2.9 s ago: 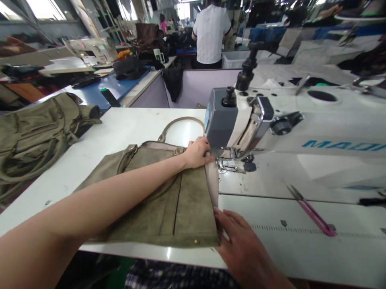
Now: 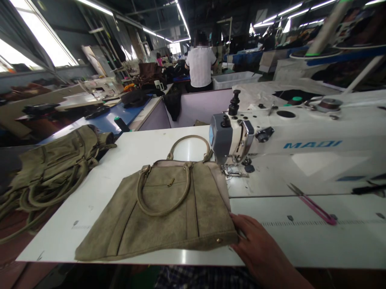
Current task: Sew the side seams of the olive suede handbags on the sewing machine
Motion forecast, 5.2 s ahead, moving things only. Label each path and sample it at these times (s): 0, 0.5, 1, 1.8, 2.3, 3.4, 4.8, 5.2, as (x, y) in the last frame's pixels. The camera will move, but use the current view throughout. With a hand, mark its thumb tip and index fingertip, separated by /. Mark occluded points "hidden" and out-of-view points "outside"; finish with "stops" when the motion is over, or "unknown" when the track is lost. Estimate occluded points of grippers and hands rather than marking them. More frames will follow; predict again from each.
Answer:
olive suede handbag: (164, 210) (165, 208) (144, 242) (169, 229) (167, 229) (177, 209) (172, 211) (168, 215)
right hand: (233, 235)/(230, 244) (238, 248)/(225, 245) (238, 247)/(221, 234) (239, 267)/(228, 265) (240, 264)/(229, 266) (240, 230)/(229, 229) (242, 217)/(231, 206) (238, 230)/(222, 223)

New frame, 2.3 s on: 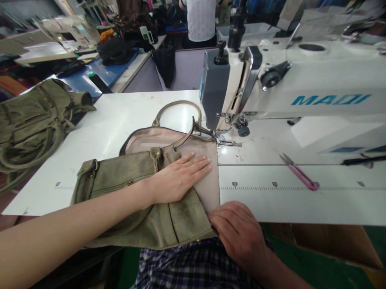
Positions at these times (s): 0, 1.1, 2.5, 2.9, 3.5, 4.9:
olive suede handbag: (148, 191) (161, 174) (151, 175) (148, 179) (158, 169) (163, 155)
left hand: (192, 180)/(213, 168) (194, 164)/(198, 166) (190, 201)/(199, 182) (140, 240)/(165, 207) unknown
right hand: (219, 221)/(209, 222) (224, 193)/(213, 193) (227, 182)/(217, 172) (221, 194)/(206, 187) (215, 195)/(206, 195) (217, 178)/(209, 176)

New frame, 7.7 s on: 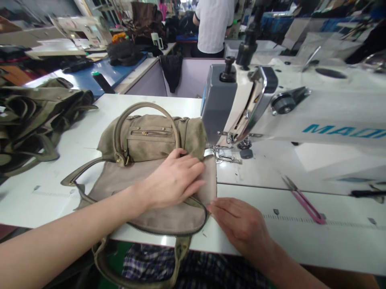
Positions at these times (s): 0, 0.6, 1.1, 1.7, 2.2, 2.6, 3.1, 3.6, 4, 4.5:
left hand: (205, 183)/(203, 175) (212, 151)/(204, 150) (213, 154)/(204, 155) (209, 157)/(204, 157) (208, 157)/(203, 156) (208, 170)/(205, 157) (205, 172)/(212, 164) (207, 169)/(212, 160) (206, 168)/(209, 165) (202, 241)/(215, 189)
right hand: (216, 212)/(208, 211) (217, 211)/(208, 210) (217, 213)/(207, 209) (219, 213)/(207, 210) (219, 213)/(208, 211) (215, 227)/(205, 228) (217, 224)/(205, 225) (218, 217)/(210, 217) (219, 215)/(212, 215) (220, 207)/(210, 205)

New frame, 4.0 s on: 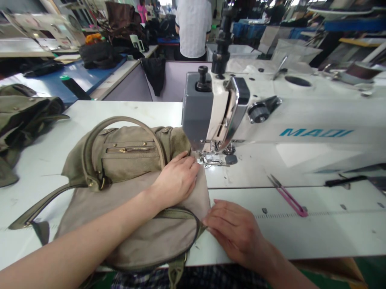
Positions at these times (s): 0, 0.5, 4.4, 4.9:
olive suede handbag: (130, 189) (130, 188) outside hidden
left hand: (195, 175)/(198, 171) (193, 258)/(204, 197) outside unknown
right hand: (210, 225)/(203, 225) (210, 216)/(200, 215) (89, 249)/(6, 275) unknown

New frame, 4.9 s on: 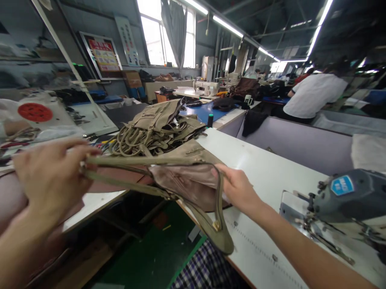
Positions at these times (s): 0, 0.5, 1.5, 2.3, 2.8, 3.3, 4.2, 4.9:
olive suede handbag: (181, 177) (212, 206) (219, 209) (224, 209) (220, 211) (220, 210) (248, 214) (252, 207)
right hand: (212, 174)/(203, 176) (259, 189)/(252, 192) (286, 247)/(280, 234) (281, 270)/(266, 255) outside/(262, 259) (256, 282)/(247, 265) (323, 286)/(301, 276) (327, 282)/(307, 271)

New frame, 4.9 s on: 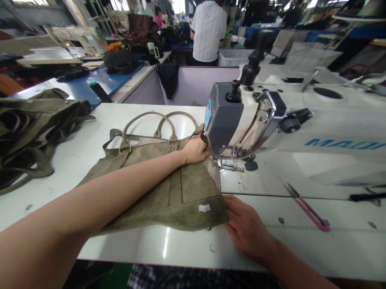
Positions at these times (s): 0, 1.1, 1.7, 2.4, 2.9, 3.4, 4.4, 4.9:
olive suede handbag: (160, 186) (160, 194) (142, 194) (150, 231) (147, 230) (147, 224) (148, 227) (150, 222)
right hand: (223, 217)/(210, 220) (222, 218)/(205, 217) (227, 215)/(210, 210) (219, 279)/(198, 257) outside/(205, 277) (231, 285)/(213, 265) (238, 287)/(218, 272) outside/(214, 274)

